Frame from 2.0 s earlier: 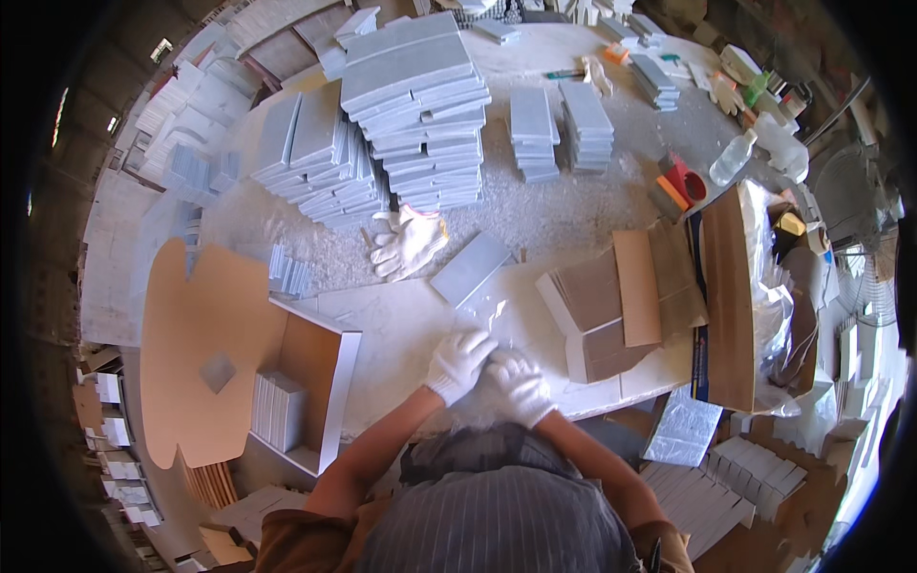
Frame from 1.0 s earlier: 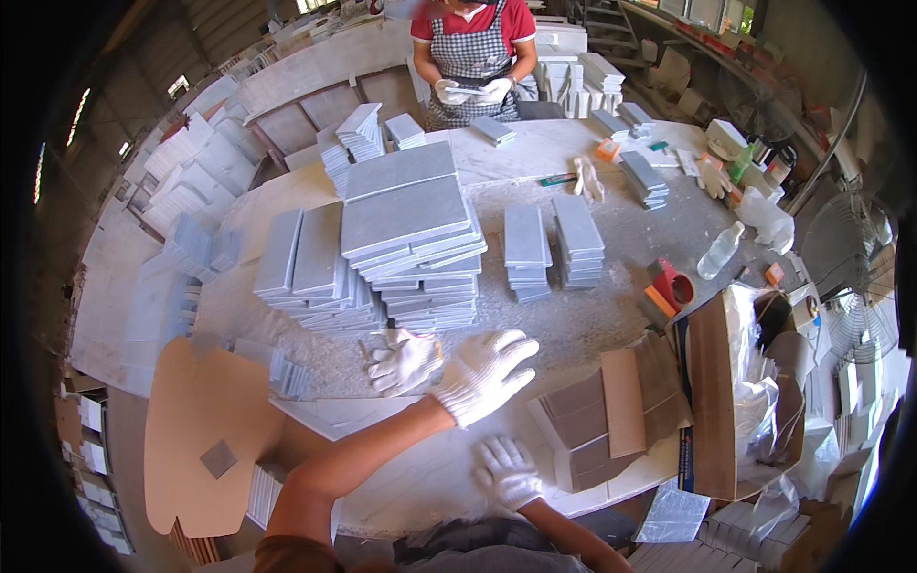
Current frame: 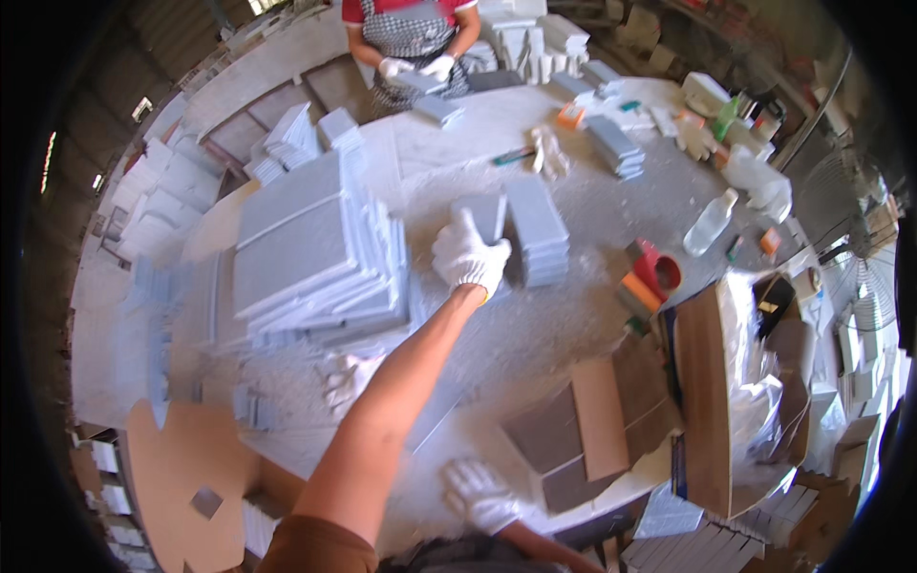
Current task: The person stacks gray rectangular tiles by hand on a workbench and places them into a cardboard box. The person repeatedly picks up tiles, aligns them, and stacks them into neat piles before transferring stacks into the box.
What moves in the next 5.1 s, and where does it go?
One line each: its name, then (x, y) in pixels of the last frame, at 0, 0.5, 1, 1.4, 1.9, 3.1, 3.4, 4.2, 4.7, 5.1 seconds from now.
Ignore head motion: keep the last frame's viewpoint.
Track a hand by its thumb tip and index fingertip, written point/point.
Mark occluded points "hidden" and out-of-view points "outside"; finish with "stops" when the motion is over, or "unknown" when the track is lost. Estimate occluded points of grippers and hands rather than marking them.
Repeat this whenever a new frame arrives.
clear plastic strip: hidden (465, 506) (456, 463) (452, 461) (437, 477) (450, 529) (456, 531) (448, 523) (443, 517) (450, 536)
gray rectangular tiles: (476, 221) (419, 512) (441, 511) (436, 511) (436, 511) (436, 511) (436, 511) (436, 511) (436, 511) hidden
gray rectangular tiles: hidden hidden hidden hidden hidden hidden (465, 228) (464, 229) (444, 466) (441, 510)
left hand: (505, 248)/(465, 216) (416, 523)/(422, 489) (445, 514)/(464, 488) (446, 513)/(445, 473) (408, 486)/(400, 483) (460, 525)/(466, 520) (462, 505)/(468, 498) (487, 243)/(444, 228) (433, 485)/(441, 442) (429, 519)/(448, 492)
right hand: (449, 493)/(448, 469) (464, 478)/(454, 462) (477, 463)/(468, 445) (472, 462)/(477, 430) (471, 486)/(469, 478) (466, 520)/(460, 502) (467, 518)/(462, 496) (462, 523)/(456, 503) (472, 518)/(465, 500) (487, 525)/(485, 510)

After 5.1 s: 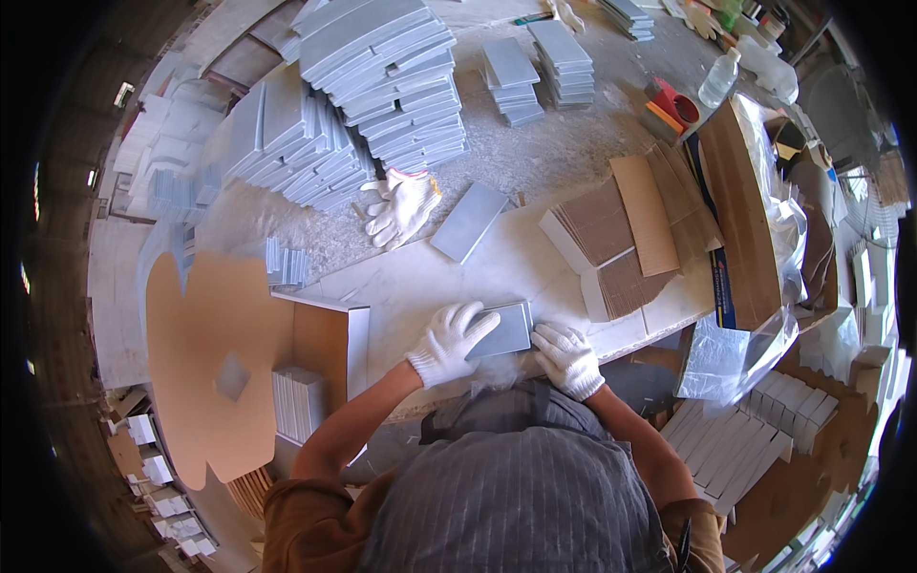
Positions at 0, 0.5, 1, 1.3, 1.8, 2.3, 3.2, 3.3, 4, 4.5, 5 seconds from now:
clear plastic strip: (499, 372) (495, 383) (489, 402) (484, 405) (480, 368) (474, 263) (491, 276) (494, 275) hidden hidden (480, 253)
gray rectangular tiles: (509, 62) (509, 62) (509, 62) (509, 62) (509, 62) (509, 62) (509, 62) (509, 62) (497, 68) (515, 65) (485, 336)
left hand: (475, 357)/(495, 316) (477, 357)/(490, 311) (456, 394)/(446, 363) (456, 397)/(448, 362) (483, 334)/(481, 316) (468, 217)/(476, 214) (486, 229)/(475, 213) (500, 223)/(489, 203) (523, 76)/(481, 63) (540, 95)/(504, 68) (474, 362)/(493, 317)
right hand: (538, 356)/(535, 335) (556, 369)/(556, 360) (524, 384)/(516, 388) (531, 388)/(526, 390) (543, 329)/(534, 331) (500, 322)/(521, 286) (502, 275)/(514, 280) (503, 277)/(515, 282) (498, 297)/(507, 304) (500, 299)/(505, 299) (505, 275)/(510, 286)

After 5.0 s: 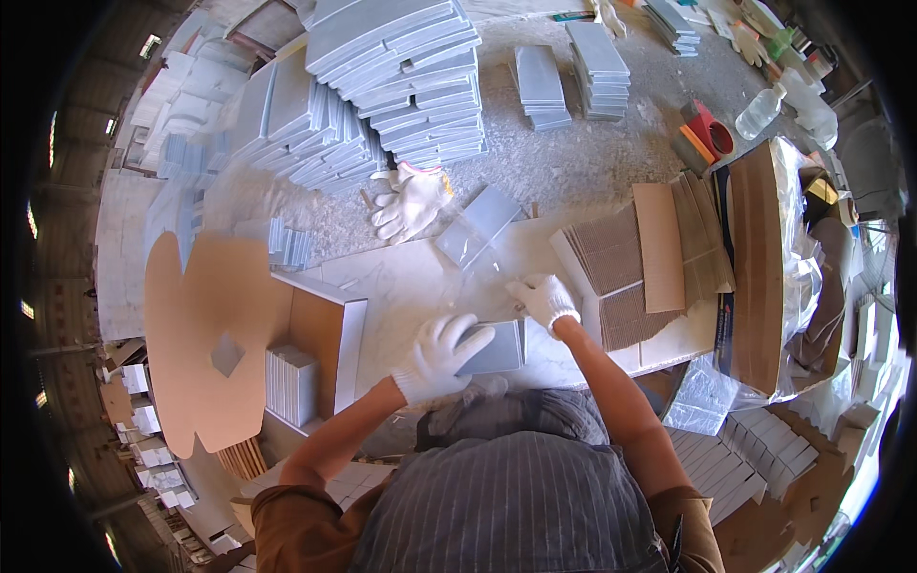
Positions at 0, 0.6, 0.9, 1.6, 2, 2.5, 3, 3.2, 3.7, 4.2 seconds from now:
clear plastic strip: (487, 258) (485, 265) (476, 266) (477, 265) (474, 388) (482, 389) hidden hidden hidden (473, 392)
gray rectangular tiles: (537, 74) (537, 74) (537, 74) (537, 74) (537, 74) (537, 74) (537, 74) (535, 77) (532, 69) (481, 307)
left hand: (465, 370)/(489, 330) (476, 367)/(497, 327) (456, 332)/(417, 292) (459, 269)/(455, 254) (439, 377)/(443, 371) (440, 403)/(443, 394) (560, 102)/(524, 80) (555, 86)/(516, 66) (553, 86)/(511, 57) (469, 342)/(485, 285)
right hand: (509, 285)/(513, 295) (510, 286)/(516, 290) (509, 279)/(512, 272) (502, 226)/(504, 221) (518, 410)/(514, 405) (519, 382)/(504, 378) (509, 396)/(507, 388) (506, 403)/(505, 395) (510, 397)/(509, 393) (518, 386)/(511, 380)

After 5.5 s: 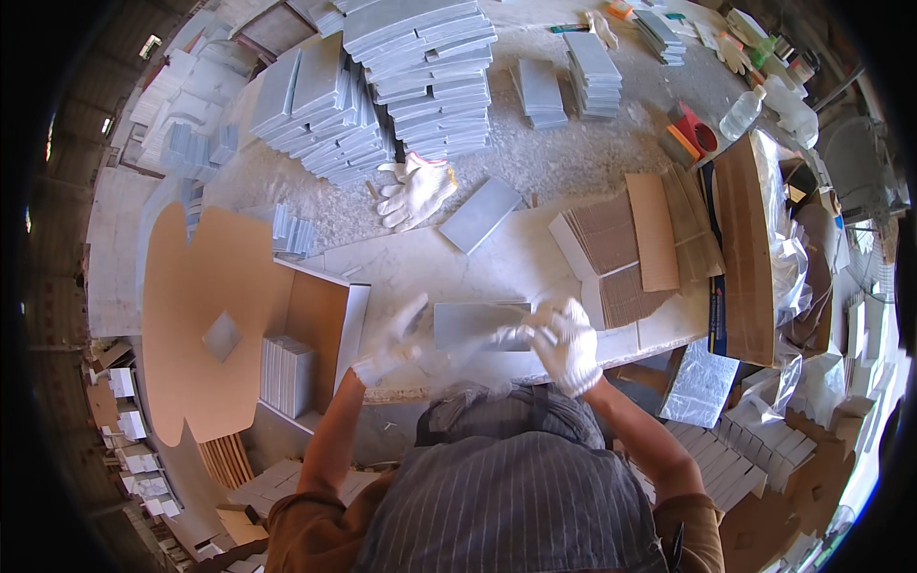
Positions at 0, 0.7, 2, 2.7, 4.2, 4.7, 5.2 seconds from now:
clear plastic strip: (480, 351) (485, 281) (478, 318) (472, 320) (474, 281) (473, 303) (508, 326)
gray rectangular tiles: (590, 54) (590, 54) (590, 54) (592, 54) (482, 326) stops
left hand: (428, 357)/(423, 296) (442, 295)/(439, 299) (580, 62)/(547, 47) (609, 86)/(576, 54) (460, 318)/(430, 290) (455, 310)/(455, 302) (489, 344)/(487, 306)
right hand: (522, 335)/(529, 326) (515, 286)/(514, 290) (500, 308)/(497, 315) (494, 310)/(493, 319) (509, 269)/(502, 273) (506, 335)/(502, 322) (521, 367)/(512, 358)

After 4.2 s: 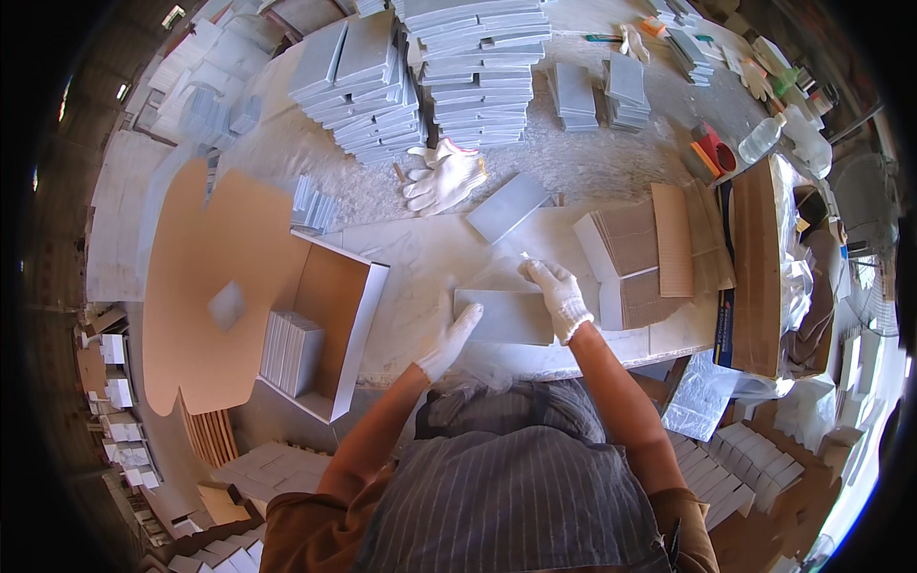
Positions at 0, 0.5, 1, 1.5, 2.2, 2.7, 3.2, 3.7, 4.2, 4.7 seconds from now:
clear plastic strip: (494, 272) (496, 292) (529, 318) (513, 328) (508, 321) hidden hidden hidden hidden hidden
gray rectangular tiles: (503, 317) (502, 320) (502, 320) (514, 316) (506, 313) (503, 318) (500, 319) (476, 351) (465, 363) (457, 353)
left hand: (478, 307)/(448, 278) (475, 299)/(476, 291) (508, 335)/(510, 297) (508, 347)/(521, 302) (473, 332)/(495, 294) (478, 345)/(484, 291) (486, 308)/(474, 286) (460, 359)/(443, 341) (448, 378)/(435, 365) (437, 367)/(443, 351)
right hand: (532, 263)/(523, 267) (529, 326)/(526, 312) (537, 361)/(530, 350) (521, 340)/(533, 280) (533, 338)/(528, 291) (527, 329)/(552, 284) (534, 318)/(555, 292) (496, 337)/(506, 293) (487, 348)/(478, 298) (489, 338)/(479, 299)

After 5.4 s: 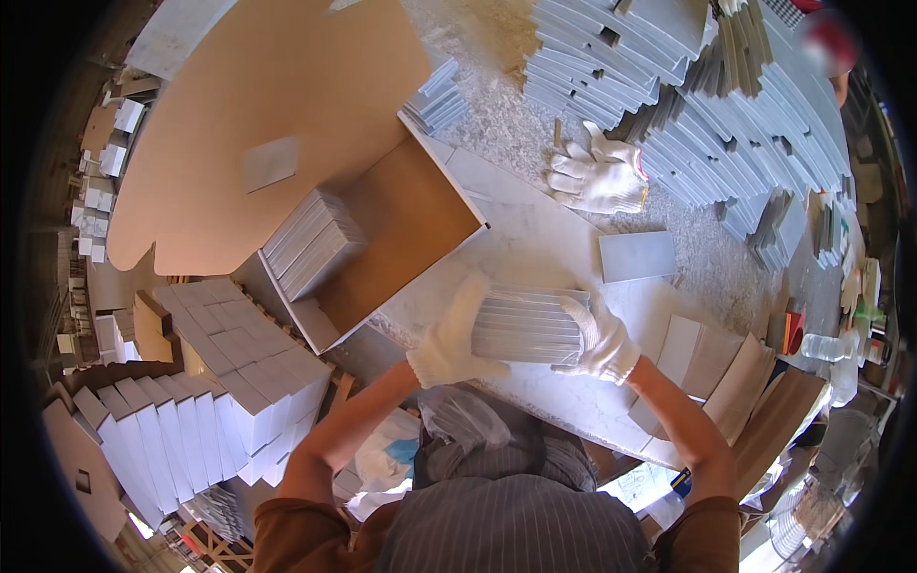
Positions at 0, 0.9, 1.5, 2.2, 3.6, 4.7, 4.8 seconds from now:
gray rectangular tiles: (527, 325) (540, 327) (497, 389) (337, 283) (345, 290) stops
left hand: (499, 346)/(487, 283) (510, 351)/(536, 294) (462, 423)/(487, 349) (327, 342)/(316, 258) (343, 339)/(323, 267) (313, 292)/(297, 276) (322, 299)/(297, 283)
right hand: (560, 371)/(559, 300) (554, 360)/(553, 296) (531, 419)/(512, 352) (375, 310)/(330, 246) (397, 306)/(350, 255) (350, 284)/(376, 218) (362, 290)/(379, 228)

